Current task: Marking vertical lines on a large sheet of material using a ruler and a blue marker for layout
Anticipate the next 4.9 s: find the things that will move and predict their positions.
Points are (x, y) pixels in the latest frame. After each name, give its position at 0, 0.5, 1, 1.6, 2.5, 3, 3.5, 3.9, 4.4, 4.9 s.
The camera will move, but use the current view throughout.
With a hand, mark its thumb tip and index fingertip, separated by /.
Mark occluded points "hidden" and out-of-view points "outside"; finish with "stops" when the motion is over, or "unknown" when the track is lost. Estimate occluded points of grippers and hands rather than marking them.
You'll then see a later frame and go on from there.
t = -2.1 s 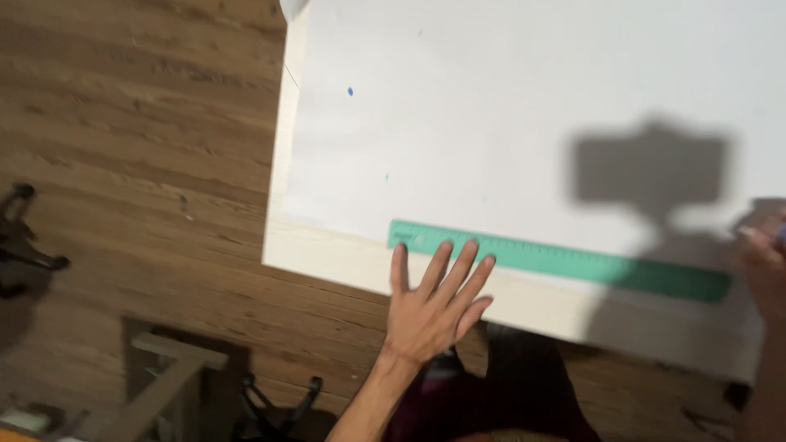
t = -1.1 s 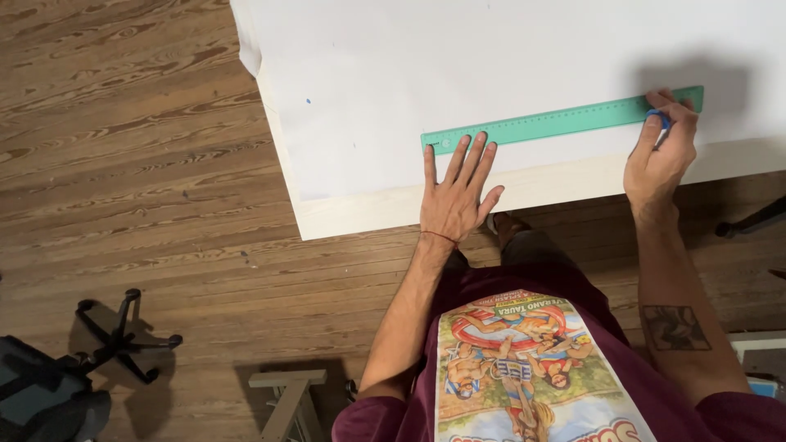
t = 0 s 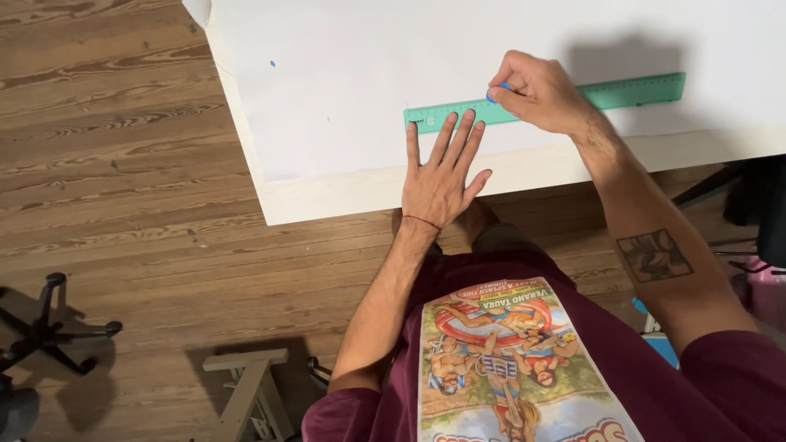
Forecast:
green plastic ruler: (545, 103) (544, 99) (550, 103) (550, 103) (551, 105) (612, 131) (741, 85) (747, 87) (759, 78) (757, 76)
blue marking chalk: (499, 91) (501, 83) (588, 50) (584, 80) (585, 84) (727, 97) outside outside outside (692, 66)
left hand: (492, 168)/(480, 123) (492, 166)/(482, 121) (496, 168)/(485, 121) (500, 168)/(487, 122) (499, 168)/(489, 121) (549, 193)/(547, 143) (681, 161)/(669, 103) (694, 164)/(671, 105) (693, 162)/(677, 102) (693, 158)/(669, 101)
right hand: (492, 92)/(499, 94) (494, 86)/(504, 89) (587, 47)/(593, 50) (581, 83)/(584, 78) (580, 82)/(585, 81) (728, 92)/(734, 88) outside outside outside (688, 70)/(688, 67)

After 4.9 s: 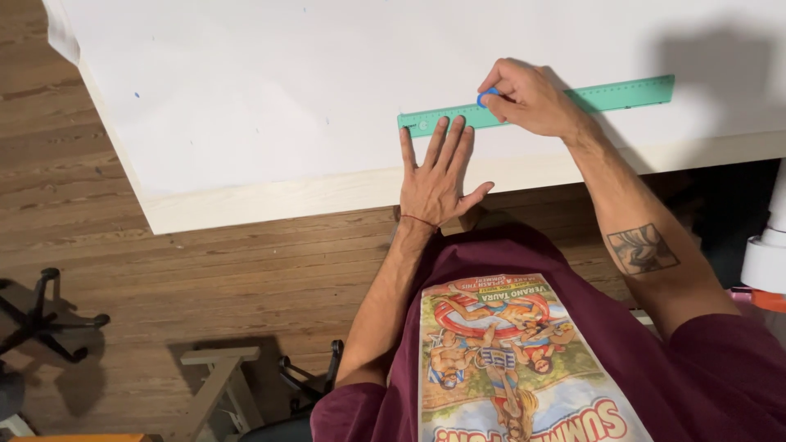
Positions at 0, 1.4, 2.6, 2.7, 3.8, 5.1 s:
green plastic ruler: (537, 107) (533, 107) (535, 107) (535, 108) (538, 107) (725, 82)
blue marking chalk: (488, 96) (487, 92) (567, 85) (567, 84) (626, 70) (772, 78)
left hand: (495, 181)/(469, 128) (494, 181)/(469, 127) (498, 182)/(471, 127) (498, 183)/(471, 127) (500, 184)/(478, 129) (661, 162)/(650, 104)
right hand: (483, 99)/(486, 96) (480, 94)/(484, 92) (563, 89)/(566, 83) (562, 89)/(566, 83) (616, 76)/(623, 67) (762, 81)/(760, 70)

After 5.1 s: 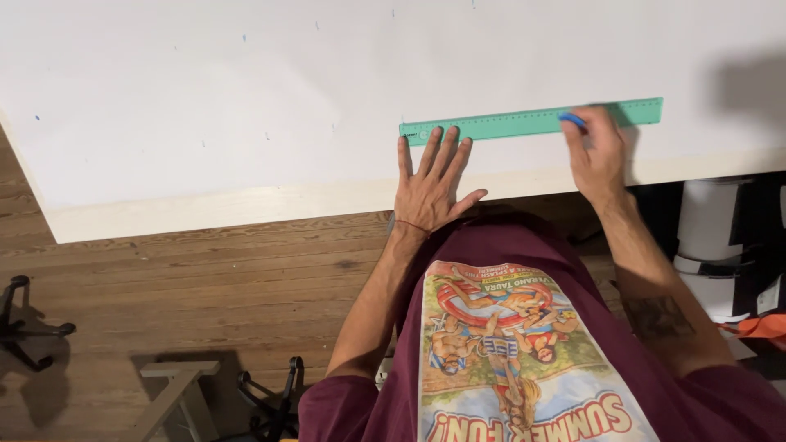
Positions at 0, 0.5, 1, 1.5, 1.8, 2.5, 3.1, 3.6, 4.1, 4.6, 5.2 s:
blue marking chalk: (572, 119) (481, 101) (483, 107) (481, 93) (481, 97) (480, 96) (491, 101) stops
right hand: (563, 121)/(566, 111) (481, 106)/(481, 92) (478, 109)/(480, 99) (480, 103)/(479, 90) (482, 101)/(479, 89) (481, 101)/(479, 88) (486, 103)/(492, 99) (483, 108)/(490, 103) (483, 109)/(489, 104) (481, 108)/(489, 103) (480, 110)/(482, 96)

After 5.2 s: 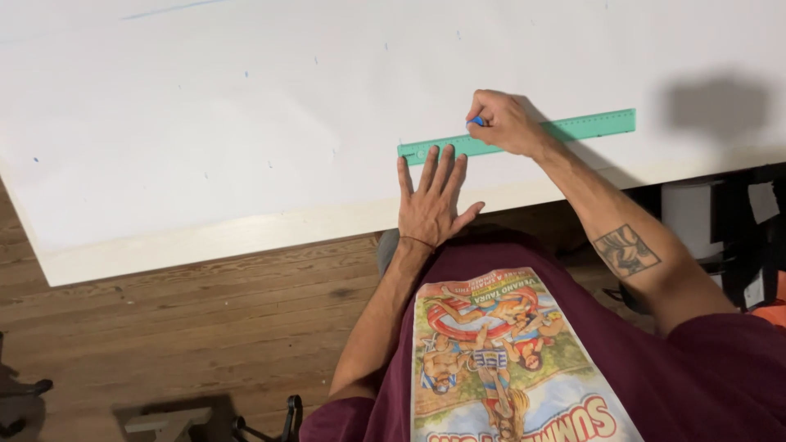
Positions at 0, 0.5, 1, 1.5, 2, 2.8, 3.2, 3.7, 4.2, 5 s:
green plastic ruler: (517, 138) (525, 135) (517, 138) (517, 135) (514, 135) (518, 137) (541, 144) (681, 118) (689, 109) (695, 108)
blue marking chalk: (476, 123) (517, 77) (548, 111) (544, 111) (544, 112) (563, 89) (625, 151) (759, 136) (775, 127) (643, 91)
left hand: (485, 203)/(466, 155) (488, 202)/(467, 152) (502, 205)/(477, 149) (500, 204)/(477, 147) (499, 204)/(476, 147) (501, 201)/(479, 146) (506, 210)/(489, 161) (615, 197)/(603, 137) (622, 194)/(609, 133) (634, 187)/(615, 132)
right hand: (470, 132)/(470, 120) (507, 82)/(516, 78) (540, 117)/(547, 112) (537, 119)/(545, 115) (537, 119)/(545, 115) (552, 95)/(560, 93) (621, 147)/(617, 143) (751, 133)/(749, 123) (767, 128)/(760, 124) (635, 97)/(640, 92)

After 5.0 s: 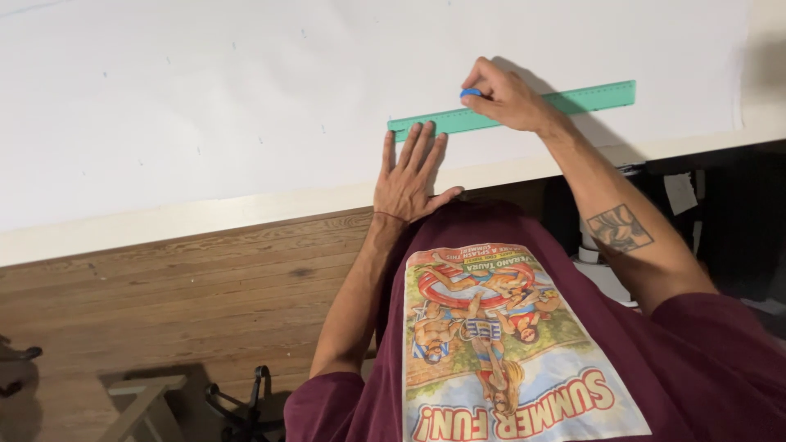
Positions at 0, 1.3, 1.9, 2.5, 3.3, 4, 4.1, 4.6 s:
green plastic ruler: (512, 112) (507, 114) (504, 110) (499, 109) (524, 101) (529, 99) (528, 99) (521, 100)
blue marking chalk: (470, 93) (471, 102) (471, 92) (540, 69) (559, 105) (482, 89) stops
left hand: (464, 189)/(443, 135) (464, 190)/(444, 136) (461, 188)/(442, 133) (456, 188)/(437, 133) (474, 178)/(454, 126) stops
right hand: (462, 100)/(469, 94) (464, 106)/(470, 105) (462, 100)/(467, 99) (532, 71)/(541, 64) (550, 107)/(556, 98) (477, 91)/(485, 89) (475, 89)/(484, 86) (472, 93)/(481, 93)

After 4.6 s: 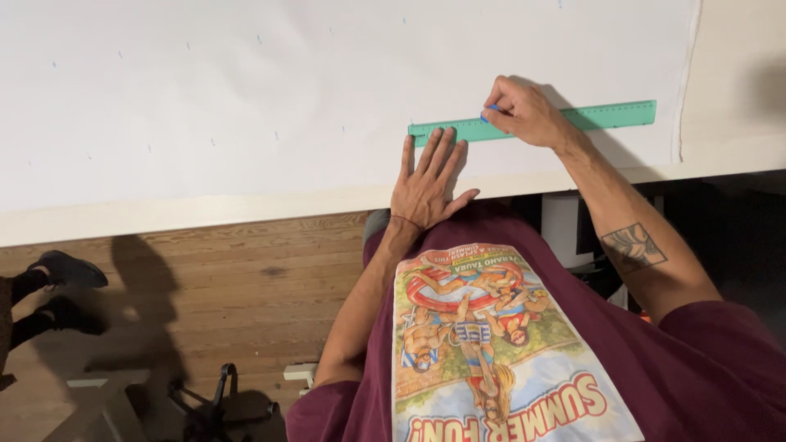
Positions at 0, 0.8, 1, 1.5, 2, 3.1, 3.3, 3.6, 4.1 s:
blue marking chalk: (489, 112) (491, 109) (489, 105) (488, 113) (576, 70) (568, 98) (569, 96) (565, 103) (600, 68)
right hand: (483, 113)/(492, 113) (483, 109)/(490, 109) (480, 107)/(488, 108) (478, 108)/(488, 110) (571, 75)/(580, 70) (561, 103)/(568, 100) (560, 102)/(568, 100) (558, 101)/(566, 100) (591, 74)/(606, 75)

